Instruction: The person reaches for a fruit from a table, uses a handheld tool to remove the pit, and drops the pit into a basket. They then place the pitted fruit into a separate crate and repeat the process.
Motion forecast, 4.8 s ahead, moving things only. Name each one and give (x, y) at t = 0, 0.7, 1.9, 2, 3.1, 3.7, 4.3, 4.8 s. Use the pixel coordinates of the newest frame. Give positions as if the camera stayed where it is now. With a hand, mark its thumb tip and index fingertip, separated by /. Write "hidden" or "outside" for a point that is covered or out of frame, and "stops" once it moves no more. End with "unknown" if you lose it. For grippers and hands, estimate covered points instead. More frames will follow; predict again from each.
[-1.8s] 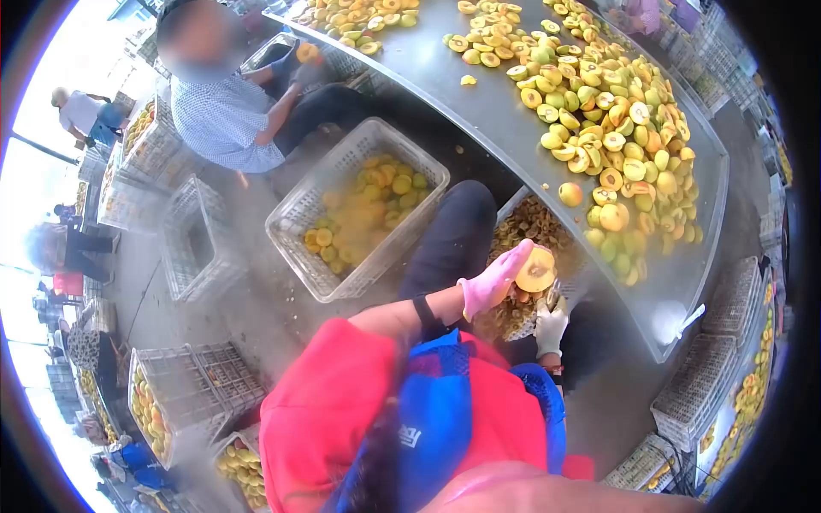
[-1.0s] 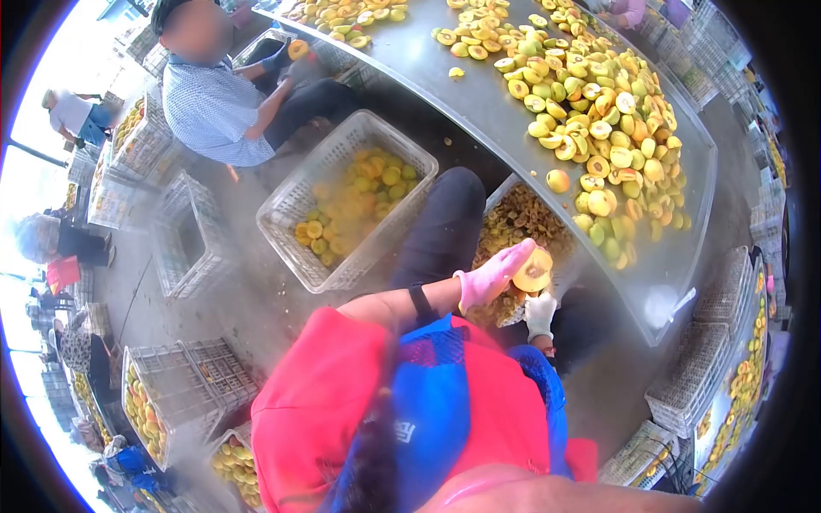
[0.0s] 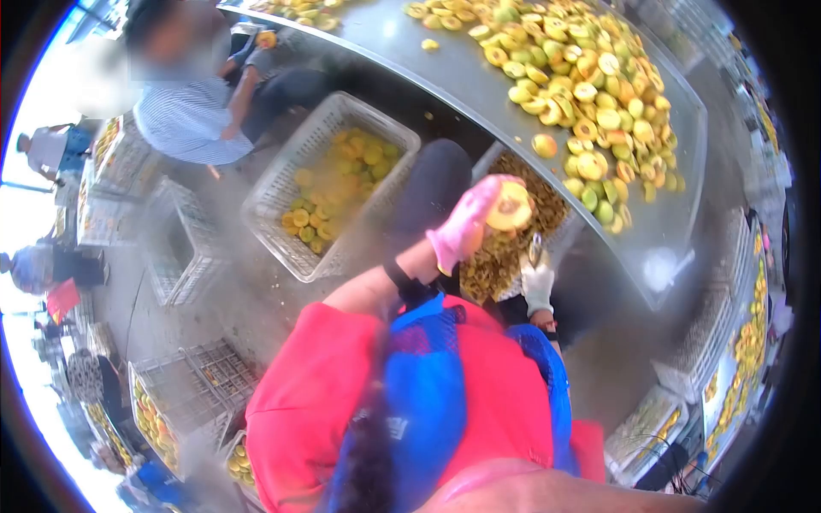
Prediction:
metal pitting tool: (535, 250) (534, 234) (529, 251) (530, 253) (634, 217) (581, 165) (573, 197) (563, 234)
yellow peach half: (508, 206) (525, 216) (532, 225) (533, 227) hidden hidden hidden hidden
yellow peach half: hidden hidden hidden hidden hidden (563, 118) (567, 174) (580, 210)
left hand: (490, 178)/(519, 184) (514, 192)/(536, 190) (537, 217)/(548, 206) (539, 224)/(551, 210) (572, 168)/(568, 136) (562, 106)/(565, 112) (561, 146)/(576, 152) (579, 191)/(590, 190)
right hand: (524, 254)/(532, 250) (521, 250)/(534, 237) (512, 265)/(511, 268) (513, 269)/(514, 271) (625, 223)/(631, 225) (575, 164)/(575, 169) (558, 212)/(571, 200) (549, 245)/(550, 247)

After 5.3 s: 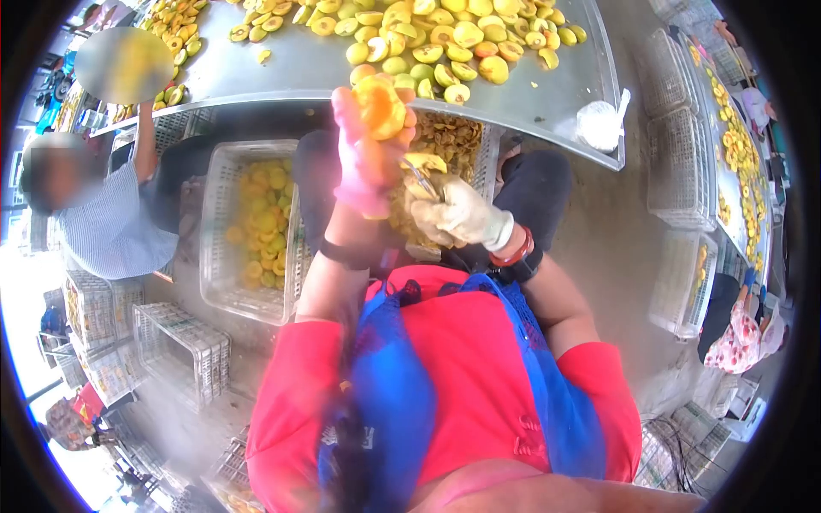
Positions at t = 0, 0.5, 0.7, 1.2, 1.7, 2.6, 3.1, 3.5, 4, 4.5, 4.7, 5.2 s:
metal pitting tool: (422, 183) (445, 188) (440, 181) (416, 113) (432, 163) (465, 136) (443, 121) (412, 106) (409, 117) (400, 122) (398, 123) (399, 129)
yellow peach half: (380, 108) (229, 229) hidden hidden hidden hidden hidden hidden hidden hidden hidden hidden
yellow peach half: hidden hidden hidden hidden hidden (375, 47) (371, 51) (368, 76) (377, 93) stops
left hand: (330, 93)/(383, 82) (234, 220)/(223, 225) (267, 250)/(266, 261) (278, 243)/(285, 253) (280, 242)/(284, 249) (379, 39)/(374, 26) (370, 41)/(367, 41) (365, 65)/(375, 59) (376, 82)/(377, 73) (361, 83)/(378, 73) (366, 86)/(379, 76) (364, 90)/(378, 76)
right hand: (411, 207)/(404, 200) (437, 205)/(441, 206) (432, 198)/(437, 199) (414, 126)/(417, 117) (428, 179)/(432, 166) (455, 140)/(457, 138) (433, 136)/(436, 127) (400, 129)/(402, 115) (401, 138)/(401, 129) (395, 140)/(388, 125) (391, 145)/(382, 122) (391, 153)/(379, 134)

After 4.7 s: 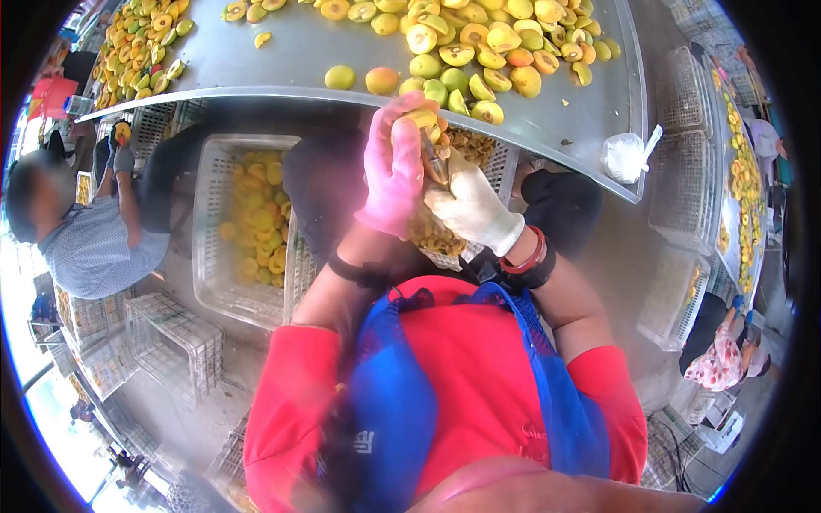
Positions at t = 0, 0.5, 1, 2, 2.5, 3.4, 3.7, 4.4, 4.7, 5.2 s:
metal pitting tool: (434, 160) (434, 168) (433, 179) (450, 192) (471, 197) (469, 195) (465, 169) (446, 155) (435, 152) (442, 153)
yellow peach half: (422, 123) (423, 131) (422, 141) hidden hidden hidden hidden hidden hidden hidden
yellow peach half: hidden hidden hidden hidden hidden (435, 50) (411, 92) (419, 126) (413, 126) (410, 130)
left hand: (406, 121)/(416, 101) (404, 129)/(417, 104) (417, 138)/(425, 115) (214, 162)/(192, 161) (425, 37)/(397, 38) (445, 52)/(425, 41) (379, 64)/(415, 56) (403, 128)/(415, 98) (397, 124)/(406, 100) (387, 132)/(402, 93)
right hand: (423, 187)/(413, 157) (423, 198)/(409, 170) (424, 197)/(416, 171) (443, 211)/(444, 211) (458, 215)/(457, 204) (458, 209)/(461, 203) (456, 190)/(463, 162) (432, 179)/(430, 156) (425, 182)/(420, 152) (424, 175)/(424, 138)

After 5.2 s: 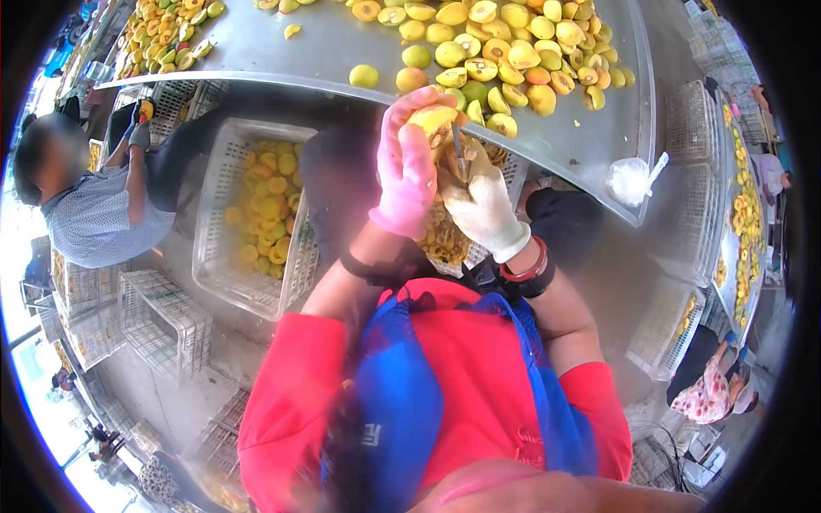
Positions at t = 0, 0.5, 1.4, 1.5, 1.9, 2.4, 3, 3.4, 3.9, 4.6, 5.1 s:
metal pitting tool: (459, 154) (454, 175) (456, 202) (455, 200) (458, 187) (462, 175) (454, 158) (449, 174) (450, 203) (462, 207) (473, 206)
yellow peach half: (434, 126) (443, 140) (286, 149) (253, 155) hidden hidden hidden hidden hidden hidden hidden
yellow-green peach half: (364, 76) (364, 76) (364, 76) (364, 76) (363, 72) (403, 77) (441, 131) (442, 138) (458, 167) hidden hidden
left hand: (413, 124)/(429, 92) (431, 137)/(448, 111) (262, 136)/(265, 125) (263, 142)/(245, 140) (381, 69)/(354, 61) (383, 54)/(415, 56) (412, 107)/(455, 107) (405, 109)/(460, 120) (435, 130)/(481, 165) (262, 149)/(248, 150) (412, 84)/(413, 78)
right hand: (440, 173)/(444, 138) (439, 203)/(437, 199) (445, 227)/(438, 223) (451, 221)/(455, 222) (451, 205)/(454, 193) (453, 194)/(456, 179) (444, 178)/(451, 153) (436, 193)/(440, 164) (437, 222)/(424, 204) (454, 224)/(457, 211) (462, 222)/(466, 210)

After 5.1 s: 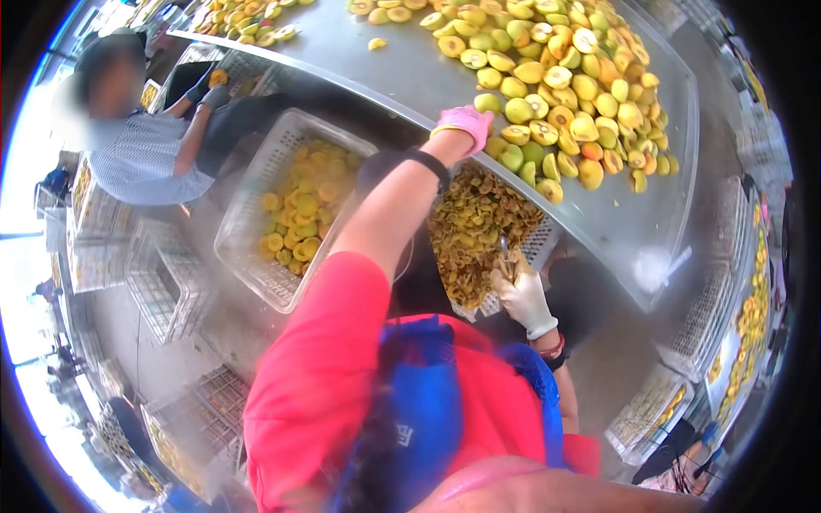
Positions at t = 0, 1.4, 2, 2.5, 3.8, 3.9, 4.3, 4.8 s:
metal pitting tool: (507, 260) (497, 239) (520, 233) (526, 238) (508, 231) (510, 234) (502, 245) (480, 257)
orange-blushed peach half: (467, 123) (495, 207) (524, 217) (529, 230) (521, 211) (522, 209) (503, 225) (471, 205)
left hand: (479, 130)/(481, 125) (473, 172)/(501, 170) (509, 232)/(519, 177) (516, 241)/(533, 197) (508, 189)/(526, 188) (511, 187)/(530, 193) (506, 192)/(522, 227) (475, 182)/(487, 188)
right hand: (494, 272)/(499, 262) (487, 255)/(498, 241) (499, 248)/(493, 229) (503, 257)/(495, 231) (490, 253)/(488, 245) (491, 242)/(493, 233) (484, 267)/(490, 267) (465, 276)/(466, 272)

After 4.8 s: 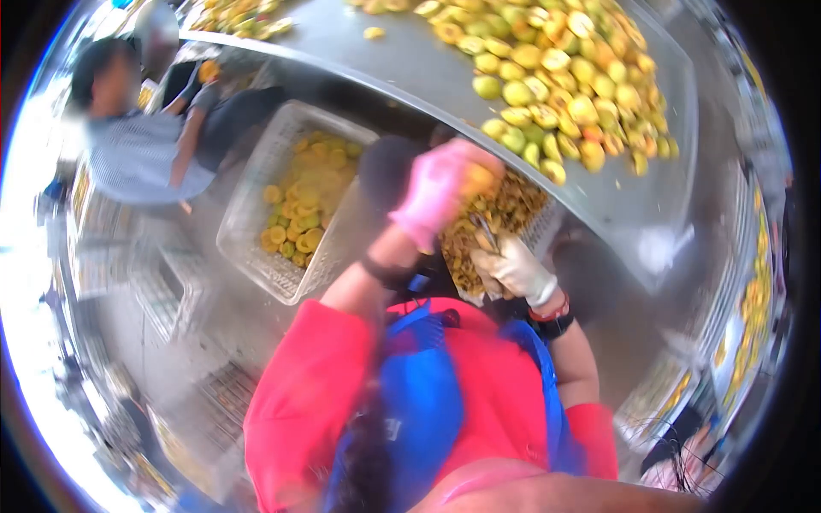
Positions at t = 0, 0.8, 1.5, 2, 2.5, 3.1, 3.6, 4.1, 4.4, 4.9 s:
metal pitting tool: (486, 236) (507, 235) (575, 201) (529, 211) (519, 215) (519, 216) (511, 242) (501, 246) (509, 233) (517, 229)
yellow-green peach half: (516, 115) (521, 115) (541, 184) (525, 182) (530, 187) (527, 188) (521, 208) hidden hidden hidden
left hand: (480, 158)/(492, 165) (535, 125)/(500, 118) (546, 203)/(551, 163) (510, 153)/(541, 167) (520, 169)/(540, 174) (517, 149)/(542, 172) (533, 203)/(531, 215) (359, 117)/(338, 105) (529, 141)/(523, 118) (522, 126)/(508, 103)
right hand: (472, 256)/(474, 252) (499, 248)/(503, 237) (551, 202)/(551, 189) (519, 222)/(526, 208) (508, 229)/(515, 212) (505, 223)/(506, 211) (495, 259)/(499, 264) (497, 257)/(505, 245) (502, 247)/(505, 231) (506, 237)/(513, 232)

